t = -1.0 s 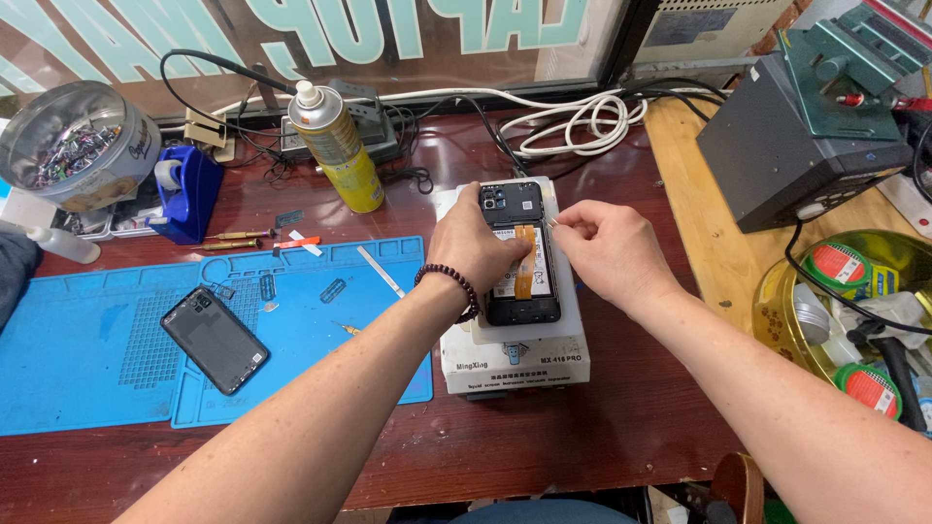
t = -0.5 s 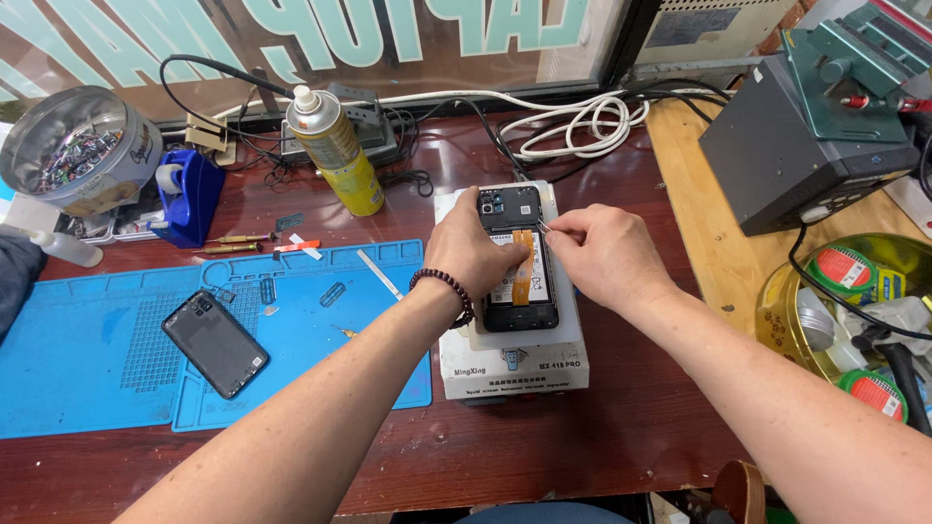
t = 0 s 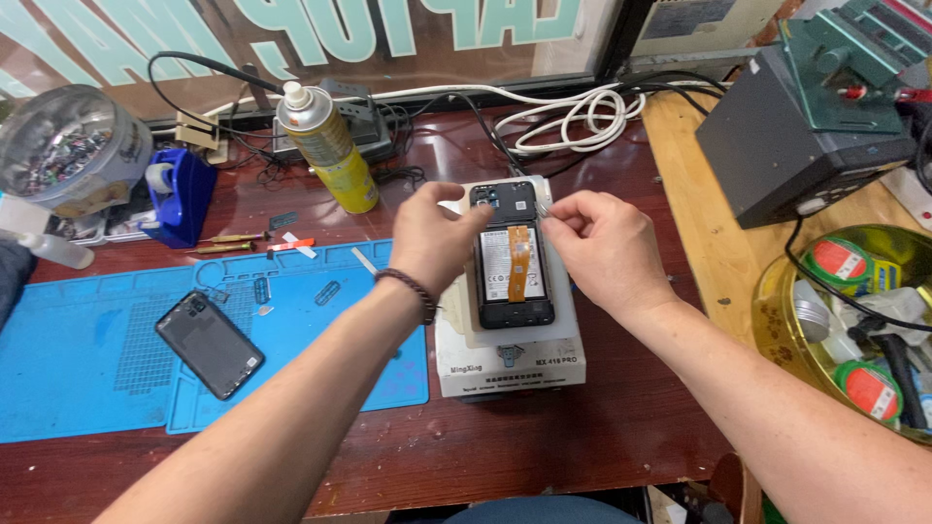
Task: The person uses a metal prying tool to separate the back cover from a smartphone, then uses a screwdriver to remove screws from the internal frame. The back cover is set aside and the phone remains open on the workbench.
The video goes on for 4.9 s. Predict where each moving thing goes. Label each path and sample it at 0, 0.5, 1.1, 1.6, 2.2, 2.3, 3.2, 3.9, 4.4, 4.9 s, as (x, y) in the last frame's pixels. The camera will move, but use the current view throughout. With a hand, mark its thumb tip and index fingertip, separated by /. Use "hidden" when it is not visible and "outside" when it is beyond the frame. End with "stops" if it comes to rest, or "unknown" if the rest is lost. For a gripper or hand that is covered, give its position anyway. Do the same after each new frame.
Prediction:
gold precision screwdriver: (345, 336) (345, 336) (367, 345) (427, 243) (571, 180) (571, 179) (533, 168) (530, 166) (542, 173) (540, 168)
curved metal tweezers: (555, 217) (316, 298) (276, 343) stops
left hand: (494, 211)/(468, 194) (343, 261)/(343, 272) (349, 344)/(354, 333) (423, 271)/(428, 257) (534, 263)/(517, 228) (537, 265)/(516, 241) (539, 269)/(520, 232) (539, 266)/(521, 228) (542, 268)/(521, 233) (513, 230)/(496, 211)
right hand: (546, 224)/(549, 220) (465, 214)/(468, 188) (561, 166)/(555, 162) (543, 196)/(535, 201) (570, 166)/(575, 146) (568, 168)/(573, 150) (533, 162)/(529, 141) (534, 154)/(512, 139) (558, 166)/(536, 149) (547, 157)/(539, 140)

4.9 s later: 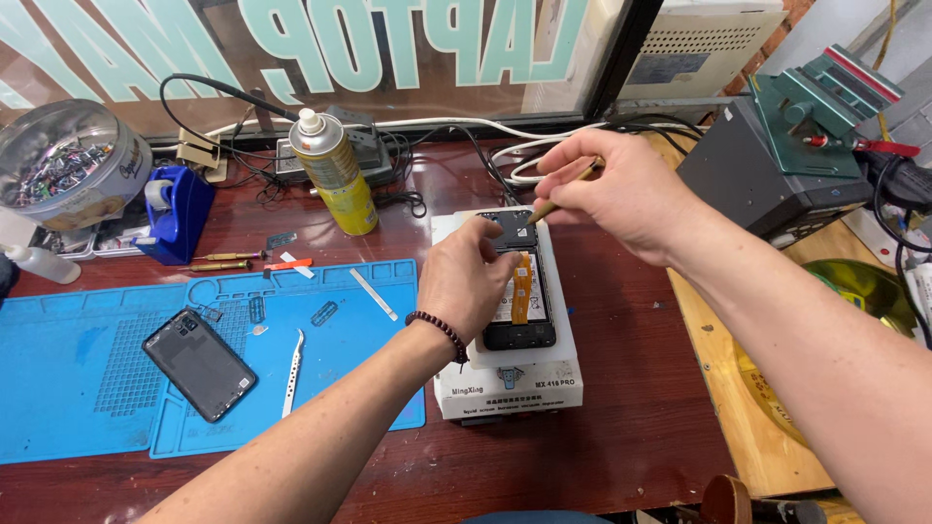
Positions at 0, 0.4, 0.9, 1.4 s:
gold precision screwdriver: (555, 199) (556, 218) (576, 227) (576, 226)
curved metal tweezers: (293, 371) (293, 371) (293, 371) (297, 352)
left hand: (514, 255)/(497, 237) (426, 281)/(421, 278) (445, 281)/(444, 269) (299, 371)/(283, 363)
right hand: (549, 188)/(541, 172) (559, 196)/(557, 185) (581, 206)/(576, 195) (588, 199)/(583, 194)

